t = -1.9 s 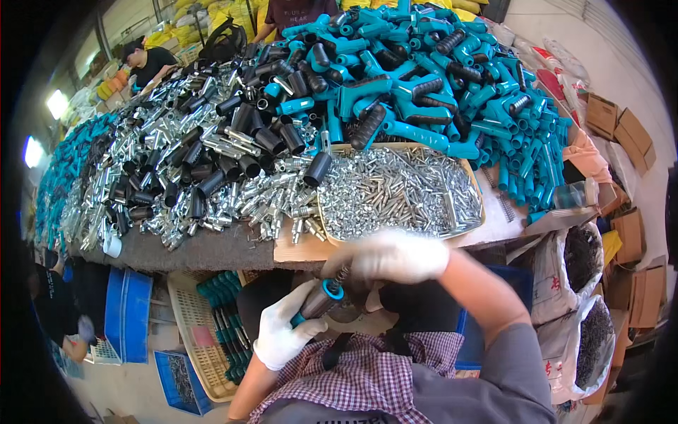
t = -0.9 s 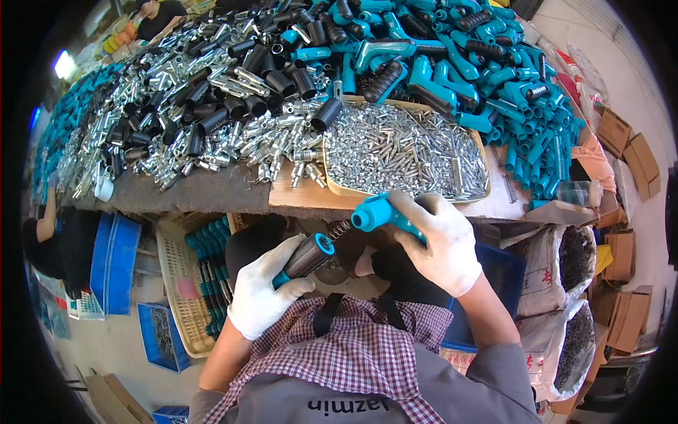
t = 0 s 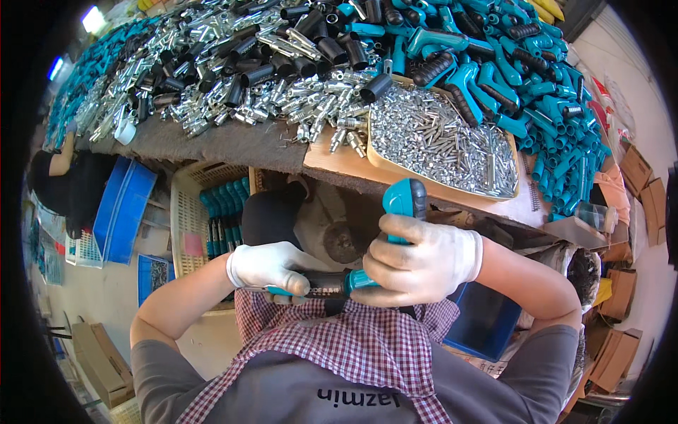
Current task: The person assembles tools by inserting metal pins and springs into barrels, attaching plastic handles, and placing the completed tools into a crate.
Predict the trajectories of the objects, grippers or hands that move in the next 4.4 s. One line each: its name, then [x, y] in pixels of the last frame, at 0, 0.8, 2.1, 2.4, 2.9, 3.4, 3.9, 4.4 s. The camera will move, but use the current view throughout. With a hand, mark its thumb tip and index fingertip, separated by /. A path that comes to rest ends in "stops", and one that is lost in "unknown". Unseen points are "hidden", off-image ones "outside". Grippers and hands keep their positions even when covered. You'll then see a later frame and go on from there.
black and teal barrel assembly: [320, 284] [334, 280] [316, 260] [326, 266] [313, 242] [300, 233] [323, 232] [341, 235]
teal pistol-grip handle: [403, 228] [419, 258] [395, 243] [391, 255] [350, 223] [341, 193] [385, 265] [378, 283]
left hand: [307, 289]/[327, 282] [319, 289]/[325, 251] [305, 275]/[303, 250] [308, 275]/[310, 253] [310, 261]/[307, 242] [310, 248]/[307, 233] [319, 175]/[314, 163] [300, 139]/[293, 130]
right hand: [388, 284]/[365, 288] [450, 193]/[419, 169] [423, 212]/[398, 180] [411, 231]/[391, 205] [382, 249]/[370, 221] [382, 237]/[371, 220] [336, 246]/[332, 245] [340, 250]/[330, 239]

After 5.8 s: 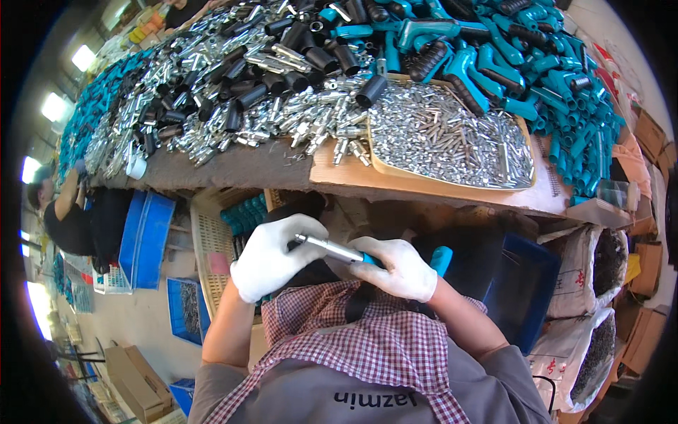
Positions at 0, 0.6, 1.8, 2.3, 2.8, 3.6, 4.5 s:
black and teal barrel assembly: [368, 259] [370, 268] [372, 236] [369, 263] hidden hidden [316, 233]
teal pistol-grip handle: [439, 263] [451, 261] [339, 253] [359, 262] [372, 250] hidden [245, 251]
small metal nozzle tip: [307, 240] [316, 257] hidden hidden hidden hidden hidden
left hand: [319, 260]/[320, 240] [314, 267]/[318, 249] [332, 283]/[340, 240] [362, 272]/[361, 250] [372, 265]/[363, 251] [374, 248]/[370, 238] [236, 259]/[238, 233]
right hand: [354, 272]/[350, 252] [357, 277]/[359, 255] [385, 222]/[381, 219] [375, 244]/[370, 243] [367, 235]/[366, 230] [366, 220]/[365, 218] [356, 210]/[354, 235]

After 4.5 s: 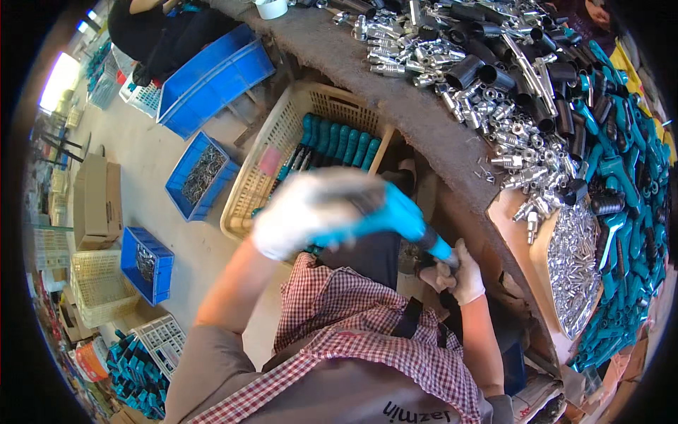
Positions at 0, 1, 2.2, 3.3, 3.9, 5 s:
teal pistol-grip handle: [371, 217] [308, 158] hidden hidden hidden hidden
short silver metal fitting: hidden hidden [492, 186] [487, 151] stops
left hand: [359, 221]/[372, 187] [291, 171]/[287, 159] [459, 200]/[458, 195] [463, 149]/[471, 139] [453, 228]/[454, 224] [479, 168]/[486, 159]
right hand: [463, 242]/[441, 258] [414, 239]/[401, 237] [439, 186]/[429, 167] [448, 187]/[431, 167] [444, 200]/[437, 186] [521, 354]/[523, 351]

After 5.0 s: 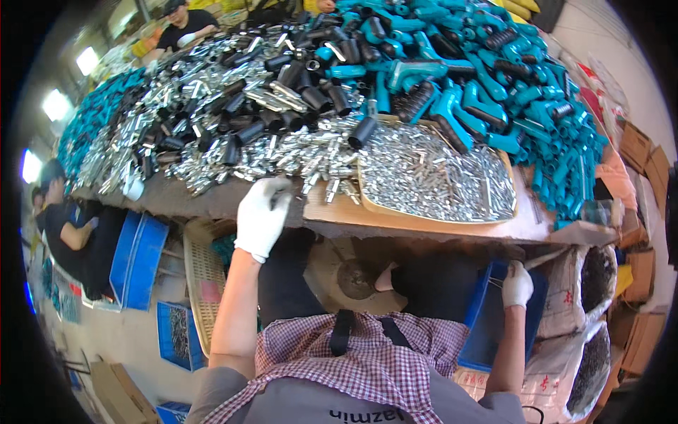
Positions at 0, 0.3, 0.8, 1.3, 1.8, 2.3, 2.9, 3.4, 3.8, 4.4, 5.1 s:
slotted silver metal barrel: hidden hidden hidden [275, 89] [247, 166] [278, 239] [335, 275] [310, 267] [299, 266] [274, 268] [277, 260]
left hand: [289, 194]/[287, 184] [263, 163]/[262, 153] [285, 98]/[272, 95] [285, 97]/[277, 91] [231, 163]/[236, 150] [247, 234]/[267, 227] [349, 294]/[346, 257] [305, 281]/[276, 229] [299, 277]/[271, 232] [269, 275]/[246, 238] [256, 255]/[237, 225]
right hand: [512, 269]/[514, 265] [507, 265]/[505, 257] [357, 205]/[350, 196] [362, 85]/[361, 85] [342, 56]/[345, 54] [359, 203]/[356, 189] [371, 280]/[351, 298] [407, 183]/[407, 180] [407, 179]/[409, 179] [318, 193]/[320, 187] [412, 105]/[406, 106]

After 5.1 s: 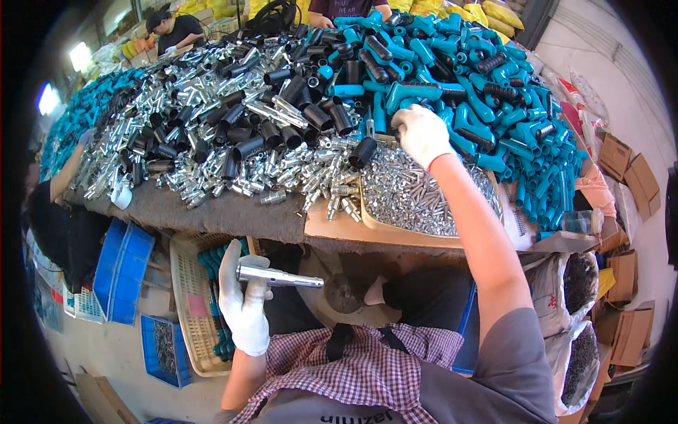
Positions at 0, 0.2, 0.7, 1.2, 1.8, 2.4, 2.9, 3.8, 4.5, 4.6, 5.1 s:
slotted silver metal barrel: [279, 278] [280, 277] [281, 278] [293, 281] [302, 284] [293, 283] [305, 287] hidden [337, 136] [336, 128] [348, 126]
wire coil spring: hidden hidden hidden hidden hidden [382, 115] [387, 112] [395, 105] stops
left hand: [259, 274]/[236, 243] [263, 274]/[239, 243] [262, 275]/[242, 246] [275, 277]/[254, 245] [286, 278]/[264, 246] [279, 277]/[258, 248] [290, 279]/[268, 246] [381, 136]/[368, 98] [389, 103]/[383, 92] [387, 105]/[381, 94] [390, 101]/[391, 91]
right hand: [401, 126]/[395, 127] [410, 113]/[405, 113] [398, 119]/[397, 118] [412, 126]/[415, 122] [406, 132]/[405, 131] [395, 104]/[396, 99] [423, 111]/[427, 107] [432, 122]/[421, 116] [428, 131]/[419, 122] [428, 132]/[419, 124] [431, 110]/[407, 114]

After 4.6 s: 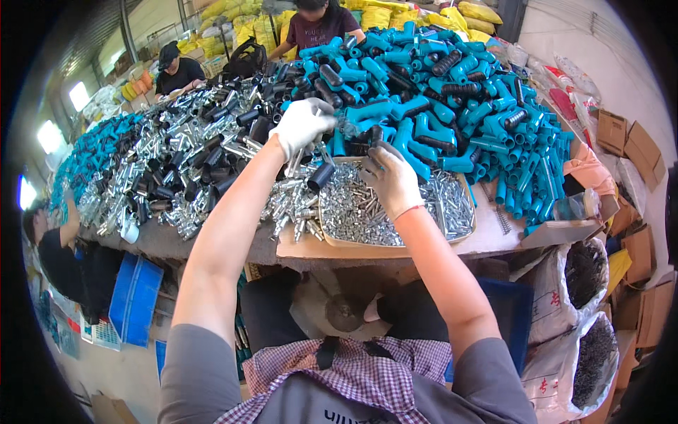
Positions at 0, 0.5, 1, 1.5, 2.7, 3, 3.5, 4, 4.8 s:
slotted silver metal barrel: [297, 159] [303, 156] [309, 172] [304, 194] [292, 268] [333, 297] [359, 327] [348, 320] [354, 314]
wire coil spring: [353, 129] [349, 132] [346, 139] [352, 143] [333, 286] [376, 298] [384, 326] [368, 311] [374, 301]
left hand: [338, 130]/[334, 120] [335, 126]/[339, 116] [338, 134]/[331, 119] [333, 153]/[336, 143] [251, 233]/[258, 217] [321, 307]/[326, 282] [352, 344]/[359, 322] [338, 326]/[342, 313] [353, 329]/[355, 308]
right hand: [381, 148]/[375, 141] [379, 126]/[365, 134] [354, 139]/[349, 133] [374, 128]/[365, 129] [331, 289]/[326, 278] [367, 309]/[361, 290] [377, 336]/[374, 318] [475, 306]/[472, 301] [493, 294]/[491, 288]

